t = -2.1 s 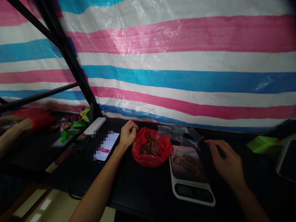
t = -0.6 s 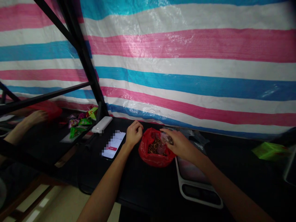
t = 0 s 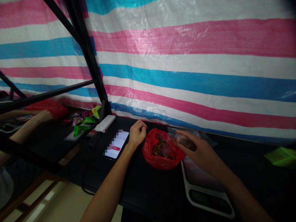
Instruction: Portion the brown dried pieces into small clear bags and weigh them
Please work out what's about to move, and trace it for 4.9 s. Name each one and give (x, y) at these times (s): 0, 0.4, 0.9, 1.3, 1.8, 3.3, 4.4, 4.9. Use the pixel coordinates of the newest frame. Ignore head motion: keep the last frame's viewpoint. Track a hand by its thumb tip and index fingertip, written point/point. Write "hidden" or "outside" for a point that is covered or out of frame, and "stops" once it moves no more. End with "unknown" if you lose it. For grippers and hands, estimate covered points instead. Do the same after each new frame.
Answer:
small clear zip bag: (185, 142) (200, 167) (204, 167) (204, 167) (202, 164) (205, 157) (204, 168) (204, 168)
left hand: (143, 126)/(147, 130) (144, 127)/(148, 131) (144, 128)/(148, 132) (143, 128)/(147, 131) (142, 127)/(146, 131) (142, 127)/(146, 130) (146, 128)/(150, 132) (188, 163)/(187, 161)
right hand: (179, 143)/(176, 132) (197, 171)/(194, 151) (214, 145)/(210, 144) (207, 151)/(201, 149) (196, 165)/(192, 151) (195, 158)/(192, 145) (211, 158)/(206, 156) (207, 161)/(203, 153)

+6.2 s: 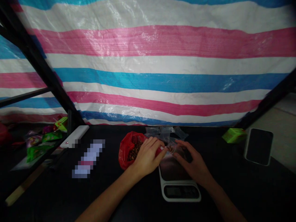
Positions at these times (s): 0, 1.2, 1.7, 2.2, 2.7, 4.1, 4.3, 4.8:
small clear zip bag: (178, 152) (164, 151) (163, 153) (162, 153) (163, 154) (144, 139) (122, 128) (123, 133)
left hand: (167, 151)/(165, 149) (156, 147)/(158, 147) (156, 148)/(158, 148) (159, 150)/(161, 148) (160, 152)/(162, 151) (135, 130)/(135, 133) (116, 124)/(116, 126) (119, 131)/(119, 127)
right hand: (175, 153)/(175, 142) (169, 144)/(170, 147) (166, 147)/(166, 149) (165, 147)/(164, 149) (165, 150)/(164, 151) (175, 143)/(172, 134) (178, 139)/(174, 132) (172, 143)/(166, 143)

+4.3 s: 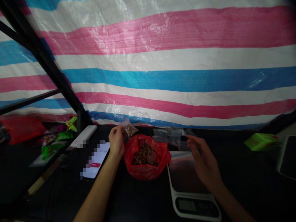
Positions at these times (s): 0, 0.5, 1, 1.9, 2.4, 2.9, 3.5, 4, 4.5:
small clear zip bag: hidden (175, 136) (176, 134) (137, 136) hidden hidden hidden hidden hidden
small clear scoop cup: (151, 157) (151, 157) (151, 157) (151, 157) (148, 152) hidden hidden hidden hidden
left hand: (123, 126)/(123, 128) (127, 132)/(126, 128) (129, 129)/(132, 128) (139, 133)/(136, 135) (132, 142)/(133, 144) (133, 136)/(135, 140) (132, 136)/(135, 139) (137, 149)/(136, 152) (139, 145)/(142, 144)
right hand: (192, 145)/(186, 137) (183, 148)/(176, 147) (188, 145)/(178, 139) (161, 157)/(157, 150) (151, 156)/(147, 150) (153, 155)/(148, 150) (155, 156)/(154, 152) (156, 158)/(154, 156) (150, 158)/(147, 153)

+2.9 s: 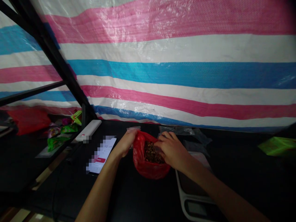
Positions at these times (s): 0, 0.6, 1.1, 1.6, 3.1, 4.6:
small clear zip bag: hidden hidden hidden hidden (151, 142) (142, 139)
left hand: (139, 133)/(141, 137) (138, 133)/(141, 136) (144, 146)/(142, 150) (146, 142)/(148, 141) (153, 141)/(155, 136) (145, 138)/(140, 134)
right hand: (160, 153)/(154, 148) (162, 154)/(160, 150) (164, 157)/(161, 154) (156, 156)/(154, 151) (162, 143)/(156, 140) (162, 148)/(157, 142)

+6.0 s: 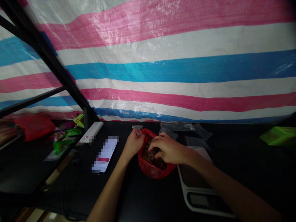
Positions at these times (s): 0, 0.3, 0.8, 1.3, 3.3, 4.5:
small clear zip bag: hidden (137, 131) (150, 139) (137, 131) (141, 141) hidden
small clear scoop cup: hidden (154, 140) (154, 135) (157, 130) hidden (159, 143)
right hand: (156, 157)/(149, 153) (159, 143)/(152, 137) (159, 137)/(148, 134) (159, 136)/(154, 130) (169, 150)/(163, 148) (164, 145)/(159, 141)

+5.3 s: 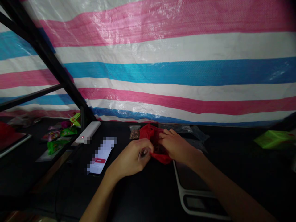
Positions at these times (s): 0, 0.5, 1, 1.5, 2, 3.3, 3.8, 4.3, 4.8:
small clear zip bag: (143, 154) (140, 152) (138, 147) (138, 140) (147, 144) (148, 142) (148, 143) (145, 141) (148, 139)
small clear scoop cup: hidden hidden (154, 148) (159, 138) (156, 141) (156, 137) (154, 139) (159, 136) hidden
left hand: (148, 155)/(152, 158) (144, 157)/(147, 157) (147, 153)/(147, 151) (145, 141)/(145, 136) (151, 144)/(151, 142) (156, 141)/(152, 139) (155, 143)/(153, 138) (153, 141)/(149, 135) (156, 142)/(145, 124)
right hand: (165, 148)/(160, 147) (161, 148)/(157, 146) (155, 152)/(153, 149) (159, 143)/(154, 139) (156, 146)/(152, 140) (158, 140)/(151, 134) (158, 141)/(150, 137) (160, 141)/(155, 133) (157, 143)/(155, 144)

